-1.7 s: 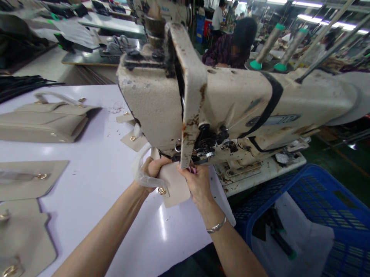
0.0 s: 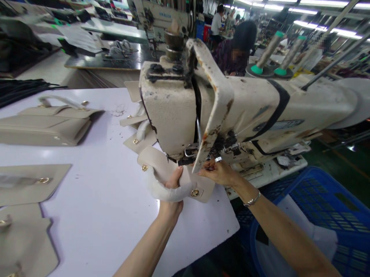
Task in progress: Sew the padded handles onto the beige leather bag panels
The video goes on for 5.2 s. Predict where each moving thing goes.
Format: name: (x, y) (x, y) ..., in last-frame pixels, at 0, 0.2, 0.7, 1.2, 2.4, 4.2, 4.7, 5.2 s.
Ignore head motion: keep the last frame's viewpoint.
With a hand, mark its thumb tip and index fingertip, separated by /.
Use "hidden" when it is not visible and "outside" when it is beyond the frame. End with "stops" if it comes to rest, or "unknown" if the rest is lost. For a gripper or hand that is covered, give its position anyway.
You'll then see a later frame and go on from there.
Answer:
beige leather panel with padded handle: (173, 177) (171, 176) (172, 175) (170, 176) (165, 168) (158, 160) (154, 157) (151, 157)
pink thread snips: (207, 168) (207, 169) (202, 176) (201, 180) (197, 183) (193, 178) (191, 181) (191, 180)
left hand: (184, 165)/(178, 159) (183, 165)/(177, 158) (181, 165)/(177, 155) (179, 165)/(179, 158) (178, 160)/(177, 151) unknown
right hand: (197, 171)/(204, 181) (195, 172)/(193, 177) (191, 177)/(186, 168) (189, 178)/(185, 166) (187, 180)/(193, 194) (180, 171)/(184, 185) (179, 167)/(182, 183) (178, 166)/(181, 180)

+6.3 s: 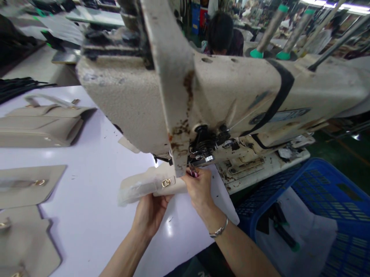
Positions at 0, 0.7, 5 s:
beige leather panel with padded handle: (151, 185) (154, 187) (140, 212)
left hand: (160, 179)/(166, 175) (167, 188)/(161, 166) unknown
right hand: (179, 170)/(188, 182) (180, 171)/(188, 181) (175, 165)/(177, 176)

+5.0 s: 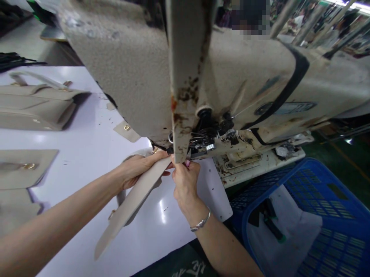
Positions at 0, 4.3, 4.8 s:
beige leather panel with padded handle: (134, 200) (154, 173) (154, 173)
beige leather panel with padded handle: (22, 168) hidden (5, 157)

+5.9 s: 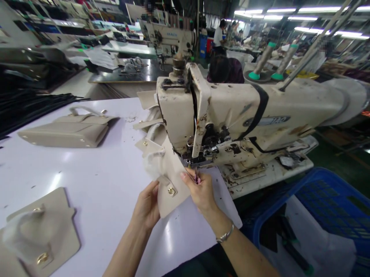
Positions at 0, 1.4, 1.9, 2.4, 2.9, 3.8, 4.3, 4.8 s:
beige leather panel with padded handle: (173, 173) (173, 173) (173, 173) (173, 173) hidden hidden hidden (165, 150)
beige leather panel with padded handle: (169, 175) (162, 151) (163, 152) (159, 149) (148, 149) (141, 189) (151, 186) (155, 182)
left hand: (165, 180)/(169, 176) (167, 149)/(166, 150) (167, 149)/(166, 151) (164, 149)/(162, 149) (162, 156)/(158, 152) (173, 184)/(169, 189) unknown
right hand: (183, 174)/(187, 187) (186, 164)/(182, 176) (182, 165)/(182, 178) (183, 162)/(179, 171) (183, 163)/(181, 171) (189, 169)/(193, 183) (190, 166)/(194, 179) (191, 172)/(190, 170)

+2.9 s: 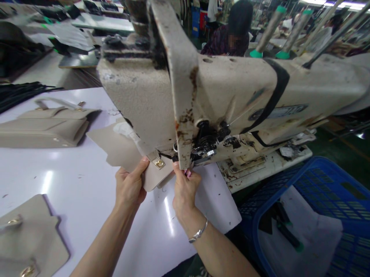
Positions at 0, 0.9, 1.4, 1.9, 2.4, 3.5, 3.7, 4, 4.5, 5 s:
beige leather panel with padded handle: hidden hidden hidden (154, 149) (147, 143) (116, 94) (126, 107) (126, 119) stops
beige leather panel with padded handle: (130, 150) (123, 200) (137, 195) (140, 192) (140, 192) (140, 192) (140, 192) (151, 185) (160, 186) (162, 185)
pink thread snips: (188, 173) (192, 174) (194, 171) (196, 176) (156, 182) (158, 182) (173, 185) (206, 177) (198, 177) (203, 176)
left hand: (150, 156)/(146, 150) (165, 188)/(161, 192) unknown
right hand: (175, 162)/(174, 171) (183, 169)/(188, 184) (184, 165)/(189, 179) (186, 174)/(184, 170) (156, 167)/(144, 173) (161, 171)/(150, 178) (171, 175)/(164, 183) (191, 174)/(192, 177) (187, 173)/(189, 183) (189, 175)/(191, 183)

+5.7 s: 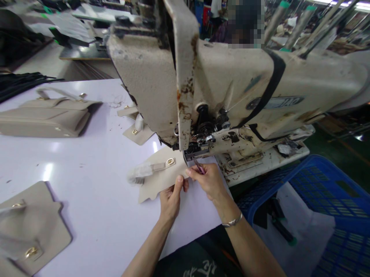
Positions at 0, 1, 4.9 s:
beige leather panel with padded handle: (161, 173) (162, 173) (153, 187)
pink thread snips: (198, 168) (197, 174) (190, 162)
left hand: (181, 177)/(185, 184) (184, 185)/(189, 202) (173, 153)/(169, 154)
right hand: (187, 170)/(190, 178) (187, 172)/(190, 184) (177, 156)/(181, 168)

